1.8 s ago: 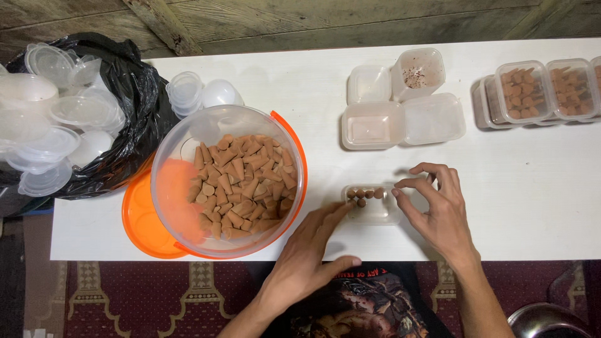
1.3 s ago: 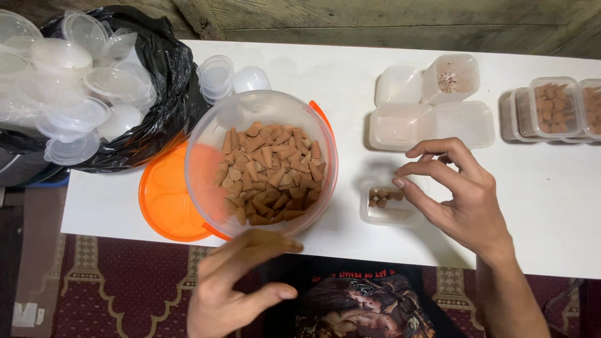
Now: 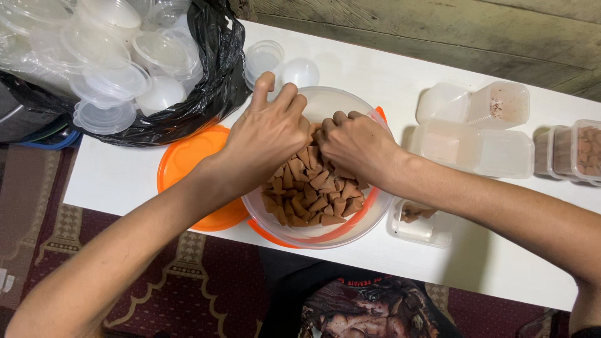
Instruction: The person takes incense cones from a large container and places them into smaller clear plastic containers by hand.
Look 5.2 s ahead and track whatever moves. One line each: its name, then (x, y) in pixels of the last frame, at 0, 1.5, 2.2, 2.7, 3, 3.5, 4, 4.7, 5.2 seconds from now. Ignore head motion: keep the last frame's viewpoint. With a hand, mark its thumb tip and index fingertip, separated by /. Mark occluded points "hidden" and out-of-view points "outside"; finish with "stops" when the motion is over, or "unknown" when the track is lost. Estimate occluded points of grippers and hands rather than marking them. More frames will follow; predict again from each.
brown incense cone: hidden hidden (398, 207) (472, 244) (464, 237) hidden hidden hidden hidden
brown incense cone: hidden (395, 193) (443, 216) (481, 228) (480, 231) (455, 224) (445, 222) stops
left hand: (268, 125)/(281, 134) (293, 152)/(299, 139) (397, 211)/(408, 210) (461, 251)/(471, 247) (460, 244)/(474, 240) (432, 222)/(436, 219) (426, 220)/(438, 215) (424, 221)/(428, 222) (425, 221)/(426, 217)
right hand: (331, 143)/(339, 142) (395, 210)/(385, 189) (451, 224)/(450, 204) (498, 245)/(489, 229) (495, 244)/(486, 231) (457, 233)/(452, 229) (446, 229)/(442, 227) (446, 230)/(443, 227) (446, 228)/(443, 222)

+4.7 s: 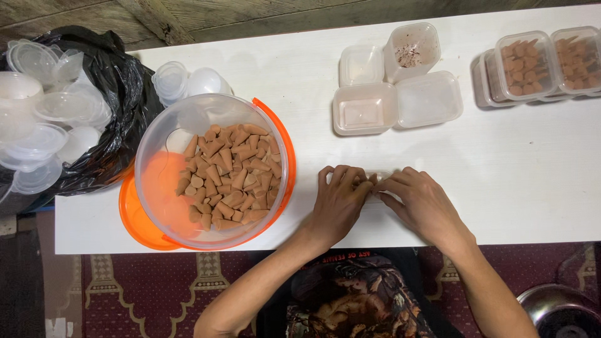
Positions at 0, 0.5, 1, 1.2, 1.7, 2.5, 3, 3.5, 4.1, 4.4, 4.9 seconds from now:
left hand: (365, 191)/(368, 191) (364, 191)/(364, 187) (363, 192)/(364, 186) (365, 193)/(365, 186) (366, 213)/(354, 171) (332, 290)/(339, 254) (178, 243)/(165, 231) (161, 188)/(152, 174) (177, 168)/(202, 153) (183, 169)/(197, 169) (191, 170)/(204, 166)
right hand: (378, 196)/(377, 193) (379, 193)/(377, 188) (376, 195)/(378, 185) (378, 194)/(377, 185) (379, 193)/(377, 188) (373, 196)/(371, 180) (306, 181)/(307, 168) (255, 146)/(244, 144) (258, 144)/(236, 133) (255, 142)/(227, 130) (252, 140)/(230, 130)

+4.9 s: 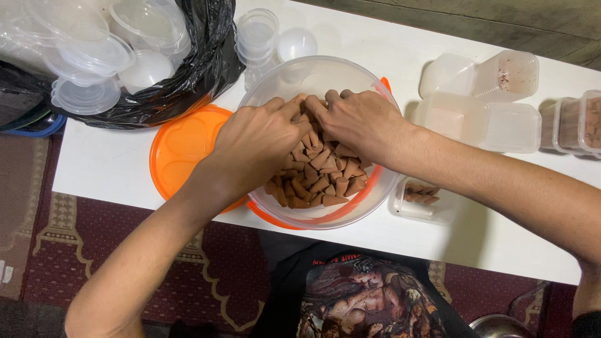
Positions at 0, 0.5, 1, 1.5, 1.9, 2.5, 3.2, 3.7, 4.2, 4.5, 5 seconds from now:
large clear bucket with orange handle: (319, 143) (330, 141) (329, 141) (326, 160) (335, 186) (334, 181) stops
brown incense cone: hidden hidden hidden hidden hidden (335, 174) (334, 174) (326, 169) (314, 169) stops
left hand: (279, 135)/(294, 134) (296, 137)/(301, 134) (307, 137)/(335, 100) (301, 149)/(318, 129) (334, 166)/(358, 149) (331, 183)/(333, 169) (329, 172)/(325, 161) (325, 168)/(320, 160) (307, 164)/(287, 158) stops
right hand: (338, 120)/(321, 103) (365, 138)/(344, 106) (357, 145)/(361, 121) (352, 163)/(351, 150) (367, 181)/(366, 170) (361, 185)/(375, 163) (367, 179)/(359, 171) (365, 182)/(359, 173) (323, 184)/(323, 170) (333, 191)/(343, 202) (321, 197)/(319, 173)

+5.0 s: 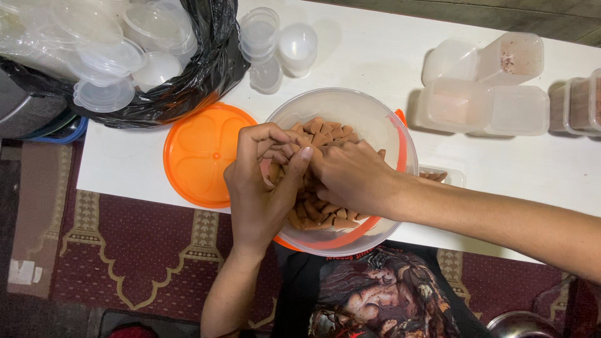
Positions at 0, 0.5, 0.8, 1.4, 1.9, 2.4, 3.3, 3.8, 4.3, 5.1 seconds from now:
brown incense cone: (312, 151) (316, 156) (315, 156) (320, 130) (467, 275) (430, 209) (415, 194) stops
brown incense cone: hidden (331, 180) (347, 178) (457, 170) (513, 193) (470, 194) (437, 194) (434, 193) (436, 192) (431, 193)
left hand: (306, 148)/(284, 142) (313, 152)/(305, 144) (315, 154)/(311, 147) (329, 126)/(324, 119) (491, 280)/(501, 282) (440, 213)/(447, 209) (430, 195)/(433, 194) (432, 204)/(429, 188) (438, 207)/(420, 165) (440, 212)/(421, 168)
right hand: (324, 186)/(321, 163) (334, 186)/(340, 181) (372, 187)/(350, 170) (477, 177)/(483, 167) (532, 208)/(540, 198) (480, 209)/(476, 195) (439, 198)/(436, 196) (439, 199)/(433, 197) (445, 200)/(438, 193) (432, 198)/(430, 197)

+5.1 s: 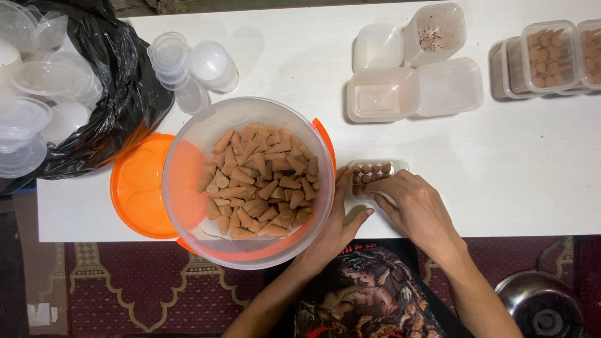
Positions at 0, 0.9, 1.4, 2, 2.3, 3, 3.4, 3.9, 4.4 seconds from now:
left hand: (373, 210)/(350, 168) (364, 237)/(350, 193) (367, 224)/(358, 185) (365, 304)/(369, 261) (280, 328)/(276, 293) (181, 140)/(191, 122) (183, 142)/(198, 118) (221, 148)/(226, 149) (245, 163)/(240, 144)
right hand: (370, 195)/(368, 194) (371, 201)/(364, 191) (372, 198)/(369, 193) (382, 194)/(378, 181) (377, 191)/(376, 181) (267, 181)/(260, 169) (289, 140)/(264, 128) (287, 151)/(274, 145) (300, 174)/(284, 164)

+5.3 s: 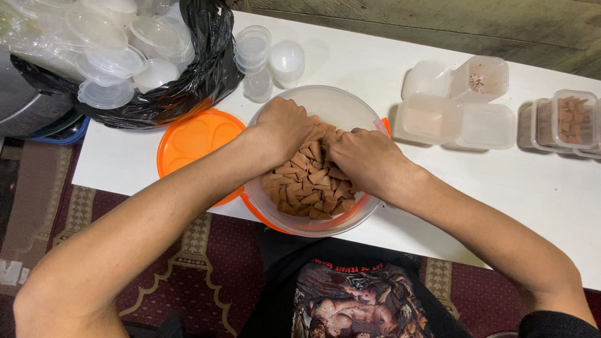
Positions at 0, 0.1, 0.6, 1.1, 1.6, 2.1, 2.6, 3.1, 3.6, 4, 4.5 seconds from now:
brown incense cone: hidden hidden hidden hidden (313, 145) (296, 126) (297, 124) (299, 122) (296, 120) (297, 124) (306, 121)
left hand: (294, 139)/(293, 130) (302, 146)/(301, 131) (288, 135)/(286, 135) (307, 146)/(297, 147) (311, 140)/(315, 133) (289, 119)/(295, 117) (280, 121)/(287, 118) (283, 118)/(286, 119) (278, 116)/(275, 119) (279, 118)/(274, 121) (290, 121)/(288, 123)
right hand: (356, 158)/(347, 153) (358, 162)/(348, 156) (355, 166)/(343, 143) (347, 161)/(335, 141) (341, 158)/(333, 154) (318, 172)/(329, 163) (304, 171)/(312, 171) (322, 149)/(298, 123) (298, 164)/(291, 168) (298, 161)/(304, 165) (365, 165)/(363, 153)

